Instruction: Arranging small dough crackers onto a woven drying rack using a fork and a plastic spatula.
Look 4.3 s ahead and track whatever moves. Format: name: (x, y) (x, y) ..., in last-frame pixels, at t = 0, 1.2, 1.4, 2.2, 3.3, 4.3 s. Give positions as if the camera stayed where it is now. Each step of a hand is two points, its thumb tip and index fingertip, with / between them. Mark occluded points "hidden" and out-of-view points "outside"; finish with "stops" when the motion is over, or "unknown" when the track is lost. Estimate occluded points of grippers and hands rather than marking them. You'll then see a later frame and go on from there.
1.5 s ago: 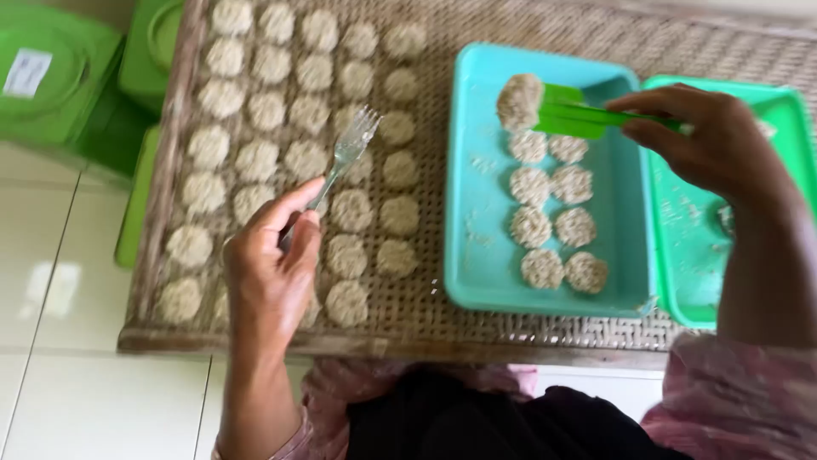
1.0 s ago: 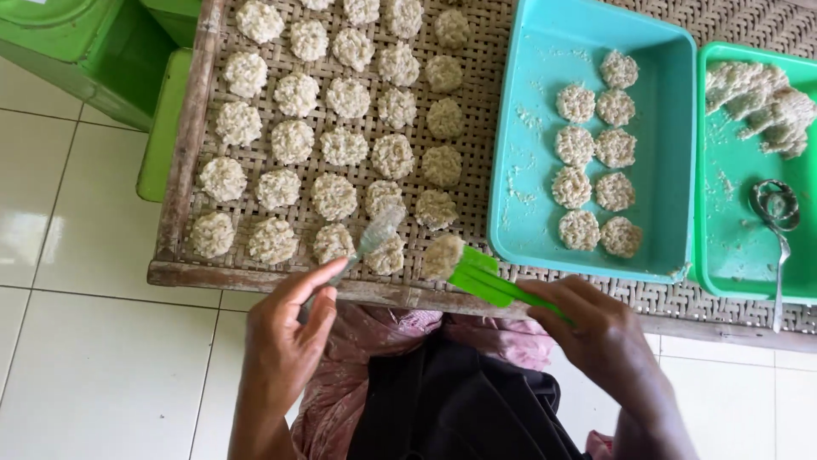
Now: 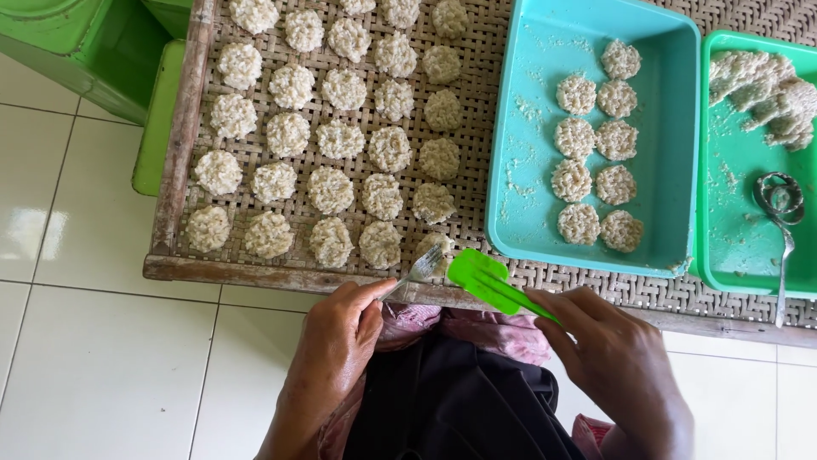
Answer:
metal fork: (406, 280) (386, 285) (388, 286) (383, 281) (386, 306) (374, 300)
green plastic spatula: (502, 287) (486, 273) (477, 279) (488, 278) (487, 280) (503, 278)
left hand: (377, 314)/(392, 281) (363, 322)/(371, 287) (364, 321)/(372, 288) (358, 321)/(367, 284) (353, 341)/(366, 310) (343, 335)/(356, 302)
right hand: (543, 324)/(532, 294) (529, 315)/(517, 292) (522, 320)/(507, 296) (535, 324)/(522, 297) (529, 321)/(515, 297) (544, 320)/(533, 293)

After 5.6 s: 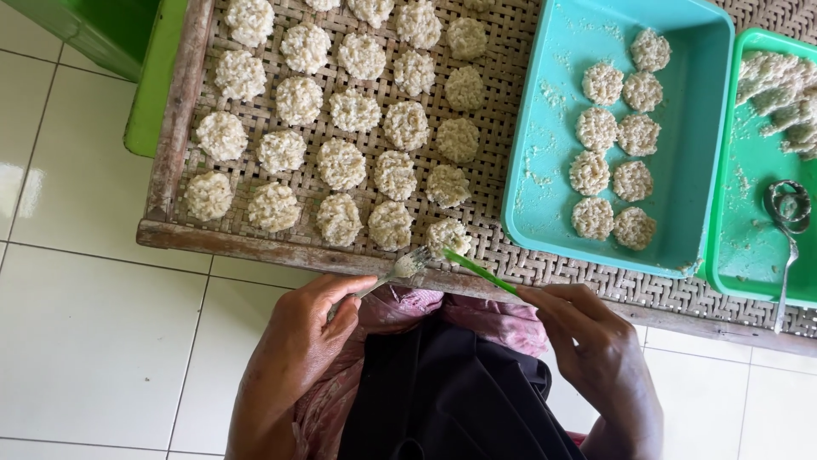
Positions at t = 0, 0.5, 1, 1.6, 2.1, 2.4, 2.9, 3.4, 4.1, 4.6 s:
metal fork: (387, 277) (384, 276) (386, 275) (383, 275) (383, 274) (380, 276) (376, 271) (474, 232) (612, 129) (616, 146)
green plastic spatula: (492, 277) (505, 271) (495, 257) (477, 256) (492, 258) (494, 267) (527, 285) (728, 281) (758, 239) (812, 217)
light blue plastic tray: (618, 133) (618, 133) (618, 133) (618, 133) (618, 133) (618, 133) (618, 133) (618, 133) (654, 130) (671, 137)
green plastic tray with dough: (772, 166) (772, 166) (772, 166) (772, 166) (772, 166) (772, 166) (772, 166) (772, 166) outside outside
left hand: (356, 309)/(370, 279) (350, 309)/(365, 277) (355, 308)/(367, 277) (354, 311)/(368, 276) (354, 308)/(367, 276) (348, 311)/(363, 277) (347, 305)/(358, 271) (447, 268)/(443, 249) (591, 167)/(578, 161) (587, 179)/(586, 174)
right hand: (542, 318)/(520, 291) (547, 316)/(532, 288) (542, 300)/(526, 274) (531, 301)/(509, 271) (541, 298)/(520, 268) (553, 310)/(530, 282) (575, 333)/(559, 300) (703, 321)/(721, 305) (743, 264)/(771, 261) (770, 240)/(806, 239)

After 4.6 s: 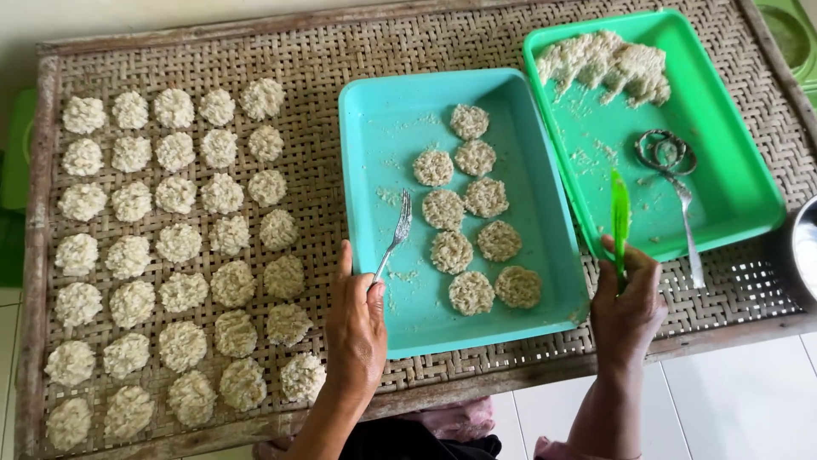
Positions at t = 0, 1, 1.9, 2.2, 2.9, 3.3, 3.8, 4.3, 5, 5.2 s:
metal fork: (392, 248) (381, 282) (384, 270) (389, 271) (165, 154) (254, 110) (262, 109) (257, 106) (232, 95) (248, 105)
green plastic spatula: (620, 227) (478, 207) (460, 193) (442, 173) (335, 75) (328, 73) (328, 70) (323, 68) (314, 43) (304, 55)
light blue plastic tray: (461, 210) (444, 225) (439, 227) (441, 228) (421, 232) stops
green plastic tray with dough: (651, 133) (614, 153) stops
round dough cracker: (433, 167) (433, 167) (440, 169) (424, 153) (314, 83) (304, 83) (290, 85) (277, 85) (262, 93) (267, 92)
left hand: (383, 287)/(374, 285) (368, 319)/(369, 289) (370, 308)/(373, 273) (369, 309)/(376, 275) (154, 195)/(166, 162) (239, 136)/(250, 115) (246, 136)/(258, 114) (244, 133)/(255, 110) (222, 126)/(239, 109) (233, 134)/(248, 114)
right hand: (606, 262)/(626, 251) (519, 226)/(505, 207) (491, 210)/(487, 206) (472, 192)/(465, 182) (369, 85)/(356, 64) (362, 78)/(352, 65) (361, 73)/(342, 57) (362, 71)/(341, 54) (352, 55)/(344, 34) (337, 54)/(342, 53)

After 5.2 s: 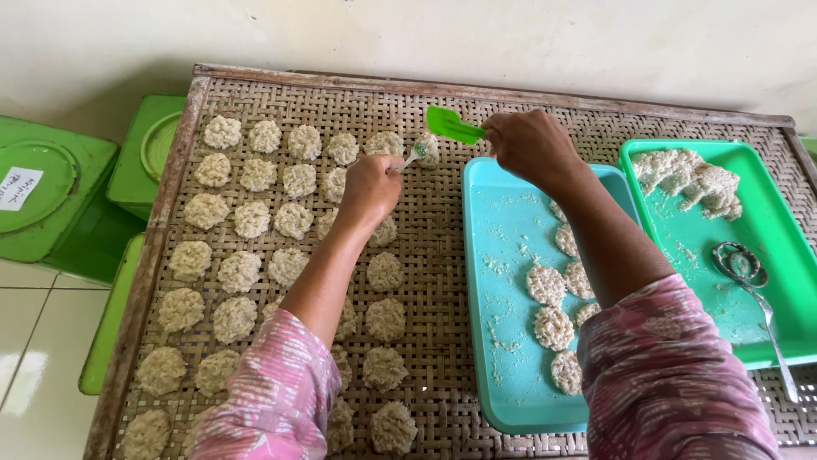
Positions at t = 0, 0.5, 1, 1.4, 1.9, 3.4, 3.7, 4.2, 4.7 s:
metal fork: (408, 158) (407, 156) (396, 147) (397, 162) (401, 153) (396, 157) stops
right hand: (493, 132)/(490, 131) (494, 127)/(492, 131) (490, 118)/(487, 120) (487, 118)/(483, 118) (495, 125)/(489, 122) (493, 129)/(484, 124) (488, 127)/(487, 133) (495, 124)/(502, 139) (494, 135)/(500, 145)

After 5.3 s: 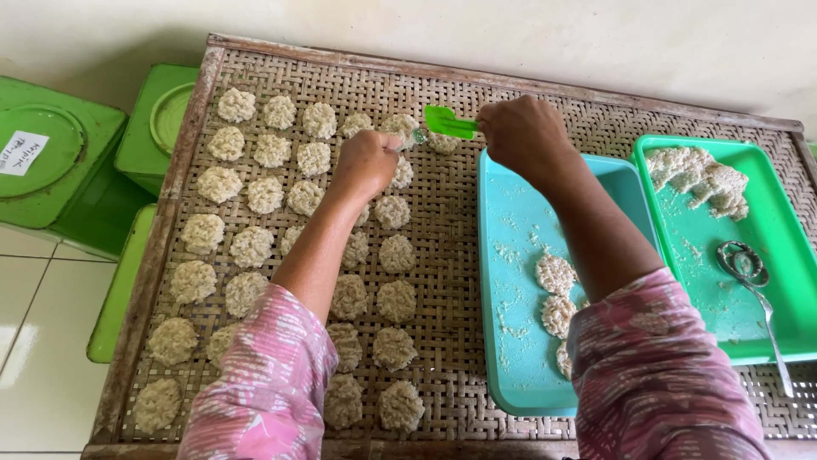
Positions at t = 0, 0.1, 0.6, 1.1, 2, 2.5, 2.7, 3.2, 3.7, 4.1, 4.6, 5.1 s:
metal fork: (411, 141) (409, 145) (417, 152) (429, 148) (522, 304) (523, 308) (520, 309) (524, 313) stops
green plastic spatula: (456, 124) (451, 127) (470, 138) (495, 130) (640, 312) (603, 298) (615, 296) (626, 306) (597, 296) (592, 293) (621, 283) (607, 295)
light blue plastic tray: (566, 280) (566, 280) (566, 280) (566, 280) (581, 281) (578, 285) (576, 285) (582, 288) (581, 286) (580, 286) (583, 288) (587, 287)
left hand: (394, 161)/(405, 150) (394, 165)/(404, 156) (399, 167)/(410, 158) (407, 170)/(418, 155) (501, 343)/(503, 292) (500, 346)/(503, 294) (501, 347)/(502, 298) (508, 352)/(507, 300) (509, 352)/(507, 300) (504, 347)/(506, 297) (511, 353)/(509, 300) (510, 355)/(509, 301)
right hand: (488, 119)/(494, 137) (480, 122)/(491, 140) (512, 128)/(520, 141) (540, 139)/(539, 129) (690, 343)/(676, 321) (633, 329)/(622, 316) (650, 326)/(637, 310) (676, 321)/(664, 309) (652, 301)/(635, 289) (648, 299)/(632, 292) (668, 291)/(656, 279) (662, 310)/(647, 299)

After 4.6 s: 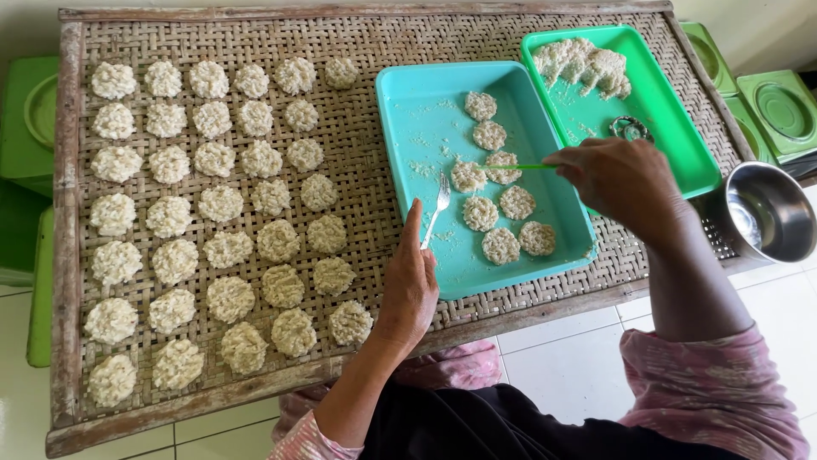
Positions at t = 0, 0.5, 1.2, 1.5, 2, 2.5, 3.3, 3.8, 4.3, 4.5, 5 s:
metal fork: (437, 213) (437, 210) (437, 212) (445, 212) (444, 200) (442, 201) (458, 194) (436, 194) (433, 194) (431, 183) (431, 185)
green plastic spatula: (521, 166) (512, 181) (523, 172) (530, 166) (531, 168) (521, 176) (531, 185) (537, 170) (528, 179) (521, 180) (494, 177)
left hand: (431, 255)/(416, 204) (430, 257)/(415, 205) (430, 256)/(416, 205) (433, 250)/(424, 193) (427, 233)/(425, 182) (425, 231)/(423, 182) (442, 216)/(442, 165) (419, 222)/(411, 177) (423, 228)/(416, 189) (418, 225)/(415, 189) (415, 221)/(418, 190)
right hand: (559, 162)/(551, 154) (559, 182)/(547, 176) (572, 176)/(559, 169) (580, 177)/(566, 168) (574, 182)/(565, 176) (564, 189)/(554, 184) (577, 202)/(564, 185) (581, 180)/(569, 162) (565, 182)/(555, 170) (561, 182)/(551, 170) (531, 181)/(521, 175)

